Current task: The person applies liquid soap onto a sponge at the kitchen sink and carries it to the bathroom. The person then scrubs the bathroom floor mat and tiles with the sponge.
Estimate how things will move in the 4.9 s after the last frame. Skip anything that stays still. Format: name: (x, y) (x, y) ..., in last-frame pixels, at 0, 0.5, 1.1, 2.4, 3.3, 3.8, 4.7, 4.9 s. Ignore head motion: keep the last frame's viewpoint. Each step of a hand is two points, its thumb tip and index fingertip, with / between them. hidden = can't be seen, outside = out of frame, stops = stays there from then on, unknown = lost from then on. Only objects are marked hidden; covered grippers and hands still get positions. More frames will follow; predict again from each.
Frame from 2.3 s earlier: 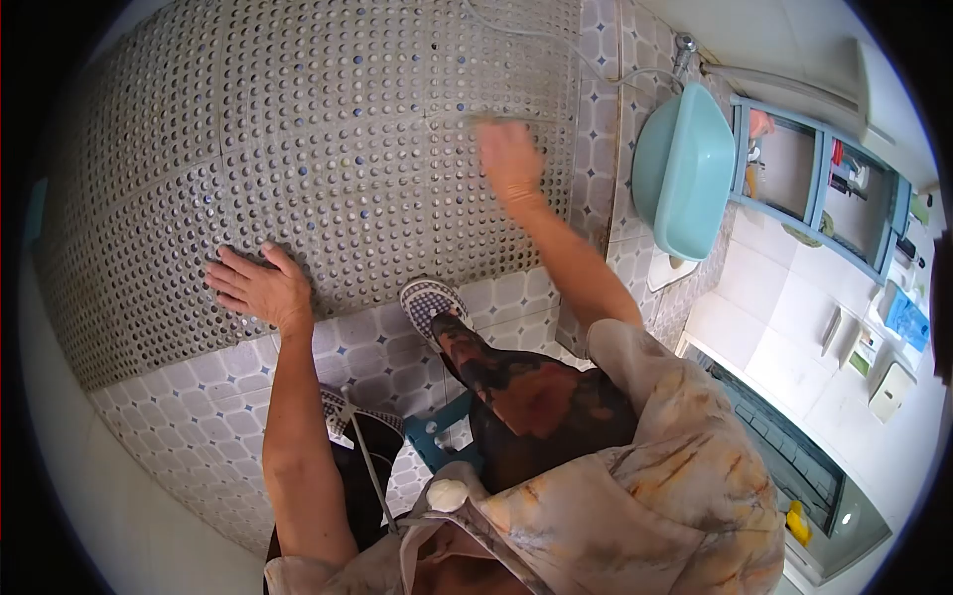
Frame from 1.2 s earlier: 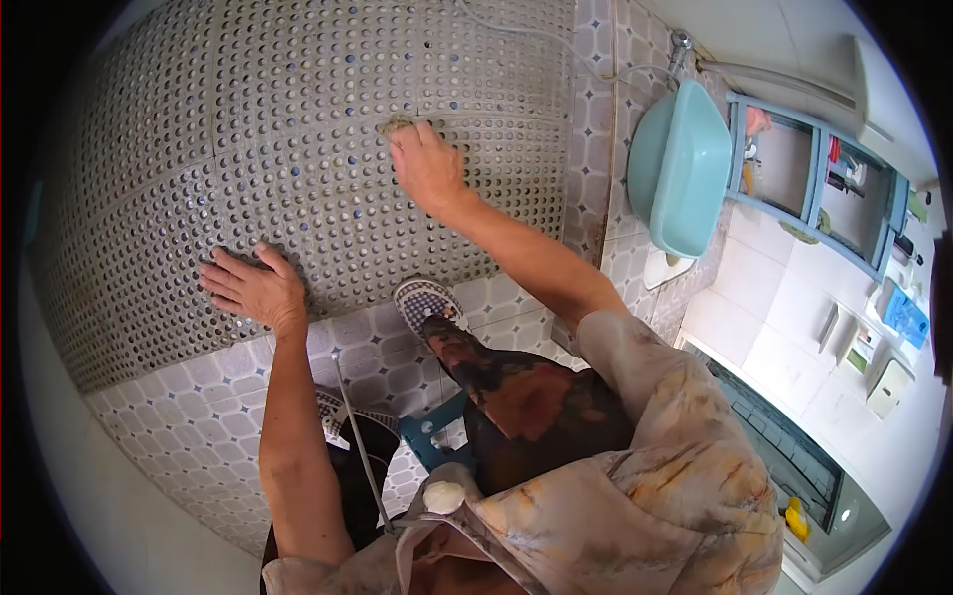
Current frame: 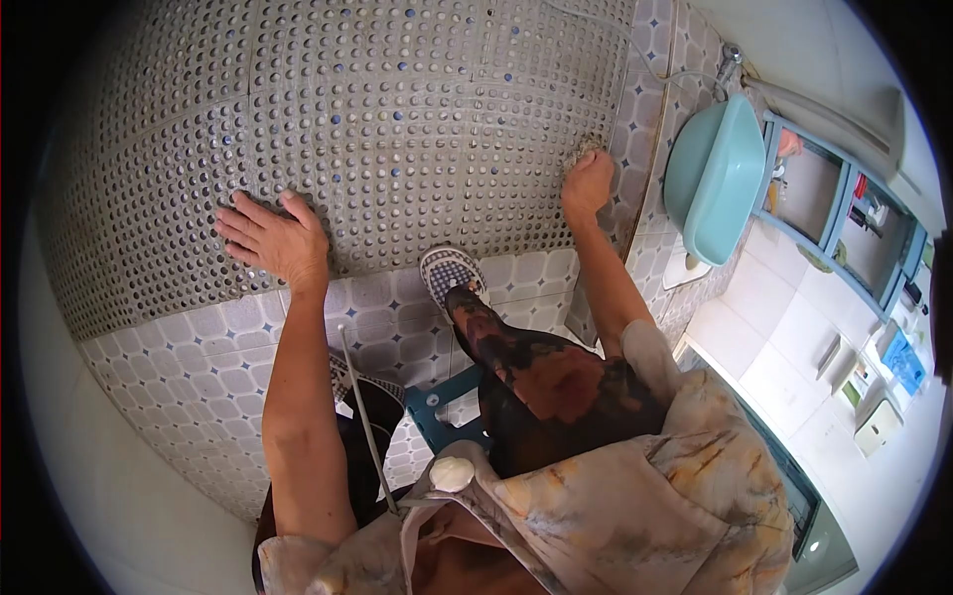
brownish-green scrubbing sponge: (590, 147) (586, 161) (534, 132) (476, 58) (444, 166) (474, 16) (367, 236) (349, 108)
right hand: (586, 152)/(595, 152) (584, 163)/(609, 150) (517, 154)/(530, 126) (483, 83)/(478, 65) (461, 168)/(450, 154) (465, 42)/(463, 25) (388, 224)/(371, 225) (371, 108)/(352, 106)

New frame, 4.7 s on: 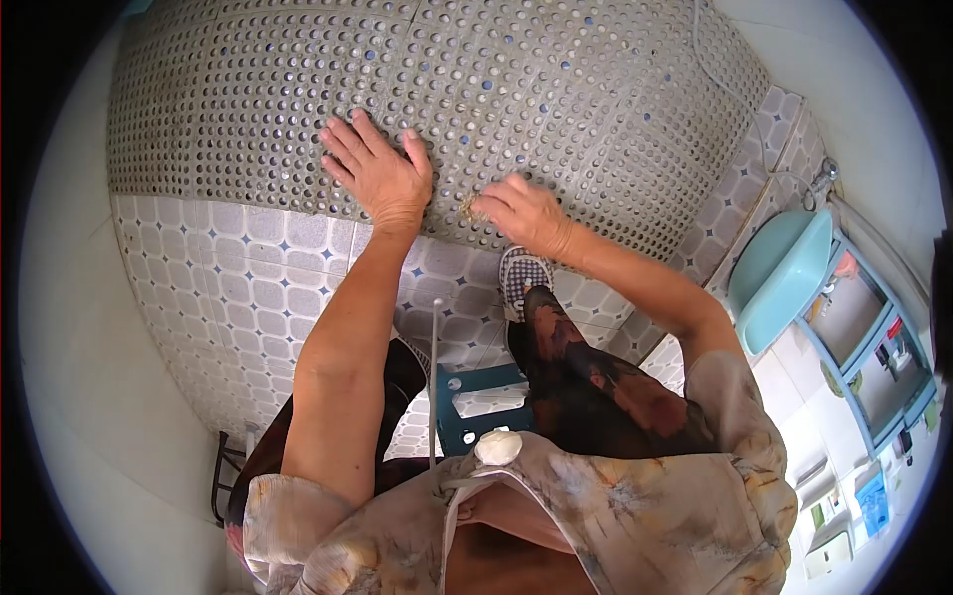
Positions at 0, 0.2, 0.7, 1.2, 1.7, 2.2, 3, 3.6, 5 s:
brownish-green scrubbing sponge: (472, 207) (506, 81) (448, 178) (432, 182) (450, 31) (517, 57) hidden hidden (237, 17)
small dark teal plastic stool: (482, 405) (482, 405) (482, 405) (482, 405) (482, 405) (482, 405) (482, 405) hidden (331, 403)
right hand: (497, 204)/(481, 198) (526, 90)/(511, 80) (475, 173)/(458, 166) (459, 171)/(442, 161) (466, 55)/(462, 40) (522, 71)/(518, 49) (616, 166)/(625, 151) (669, 254)/(678, 242) (245, 18)/(236, 6)

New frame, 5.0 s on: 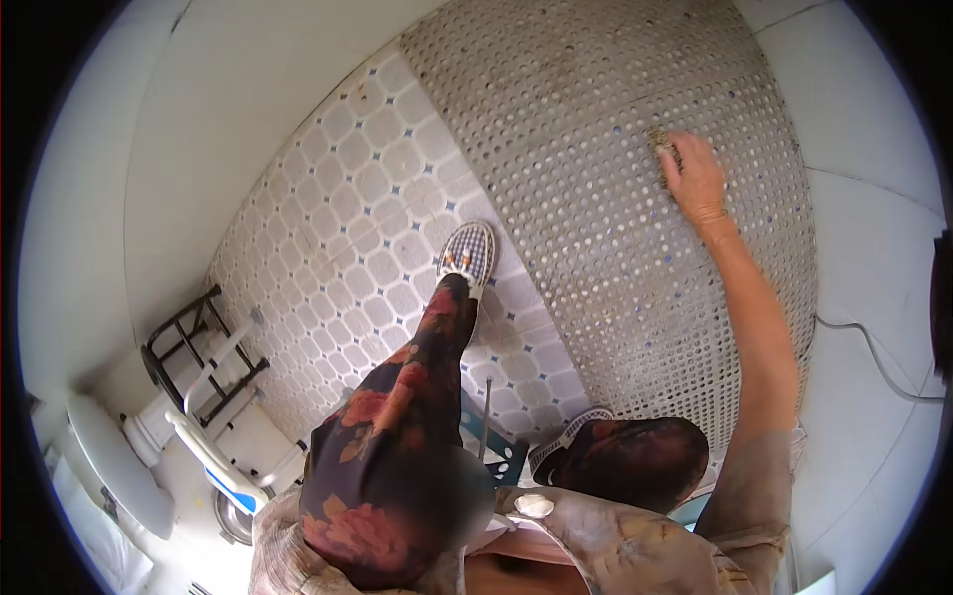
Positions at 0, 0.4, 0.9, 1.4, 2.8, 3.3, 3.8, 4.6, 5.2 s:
brownish-green scrubbing sponge: (663, 143) (645, 119) (616, 127) (504, 84) (494, 86) (459, 102) (608, 45) (478, 125) (513, 108)
small dark teal plastic stool: (493, 443) (457, 391) stops
left hand: (431, 417)/(419, 440) (404, 370)/(389, 396) (437, 210)/(428, 212) (553, 220)/(576, 196) (532, 218)/(562, 190) (524, 218)/(555, 189) (522, 215)/(556, 190) (465, 141)/(472, 127) (456, 142)/(466, 120)
right hand: (664, 152)/(671, 136) (644, 133)/(652, 110) (618, 153)/(626, 125) (531, 96)/(513, 83) (516, 88)/(518, 88) (486, 99)/(484, 97) (600, 56)/(605, 61) (506, 123)/(511, 124) (523, 114)/(527, 116)

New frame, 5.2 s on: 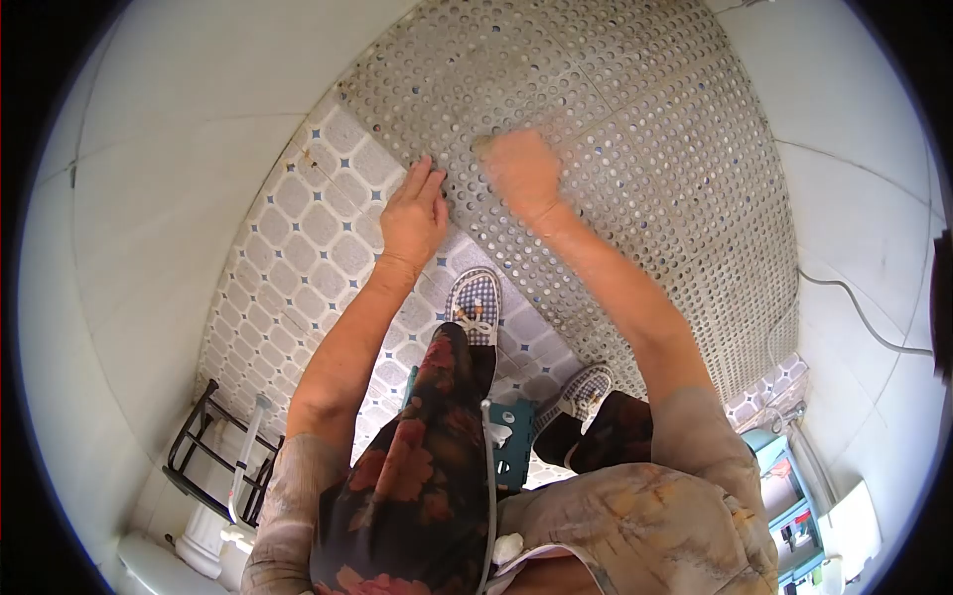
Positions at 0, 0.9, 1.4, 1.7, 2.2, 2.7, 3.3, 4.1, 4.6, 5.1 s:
brownish-green scrubbing sponge: (485, 147) (464, 117) outside (380, 14) (379, 38) (407, 9) outside (361, 54) (409, 4) outside
left hand: (433, 197)/(438, 171) (449, 108)/(445, 94) (350, 35)/(379, 2) (359, 35)/(381, 11) (362, 57)/(367, 43) (389, 26)/(402, 9) outside (339, 78)/(355, 53) (379, 21)/outside outside
right hand: (498, 152)/(501, 152) (532, 151)/(543, 121) (628, 203)/(653, 179) stops

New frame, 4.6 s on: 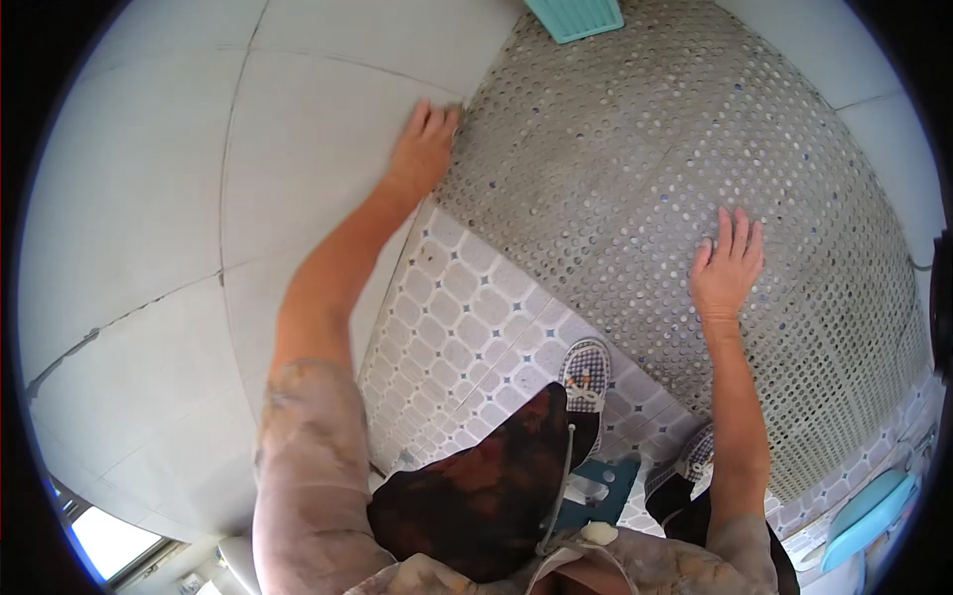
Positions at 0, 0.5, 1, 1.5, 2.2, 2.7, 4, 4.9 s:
brownish-green scrubbing sponge: (453, 115) (459, 57) (468, 36) (409, 232) (376, 343) (387, 249) (417, 211) (415, 211)
left hand: (435, 136)/(446, 110) (448, 92)/(458, 69) (447, 66)/(464, 33) (422, 260)/(411, 239) (362, 343)/(367, 339) (367, 252)/(374, 246) (427, 226)/(416, 220) (424, 225)/(415, 229)

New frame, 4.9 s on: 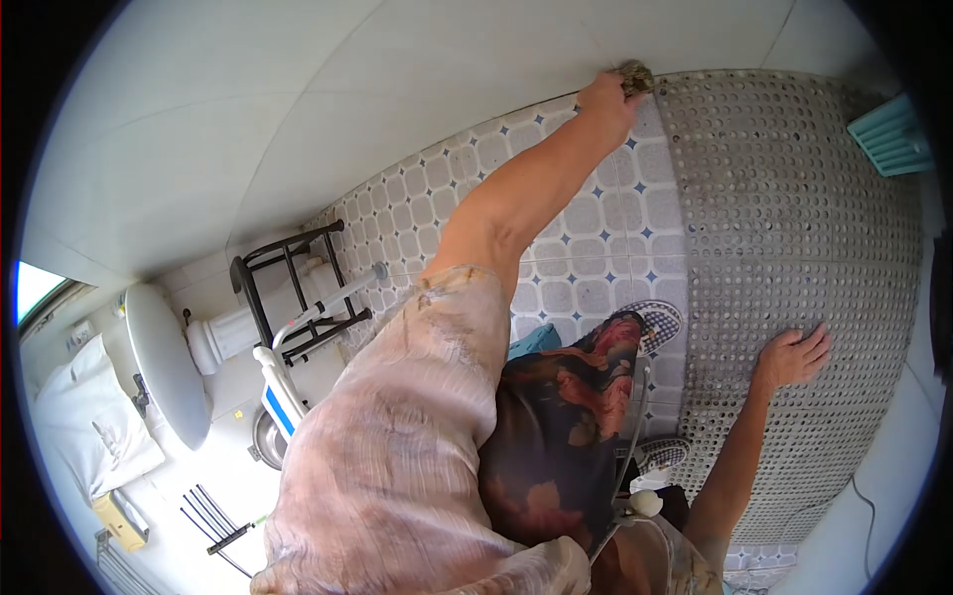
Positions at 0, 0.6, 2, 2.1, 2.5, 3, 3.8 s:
brownish-green scrubbing sponge: (634, 79) (409, 147) (471, 145) (476, 150) (483, 112) (700, 71) (777, 189)
left hand: (633, 97)/(614, 90) (418, 155)/(413, 152) (465, 141)/(459, 142) (460, 138)/(459, 142) (491, 118)/(485, 113) (686, 57)/(691, 53) (751, 168)/(760, 147)
right hand: (801, 332)/(824, 325) (802, 331)/(824, 325) (802, 334)/(826, 325) (801, 333)/(826, 324) (801, 334)/(826, 326) (801, 334)/(826, 327) (790, 245)/(823, 240)

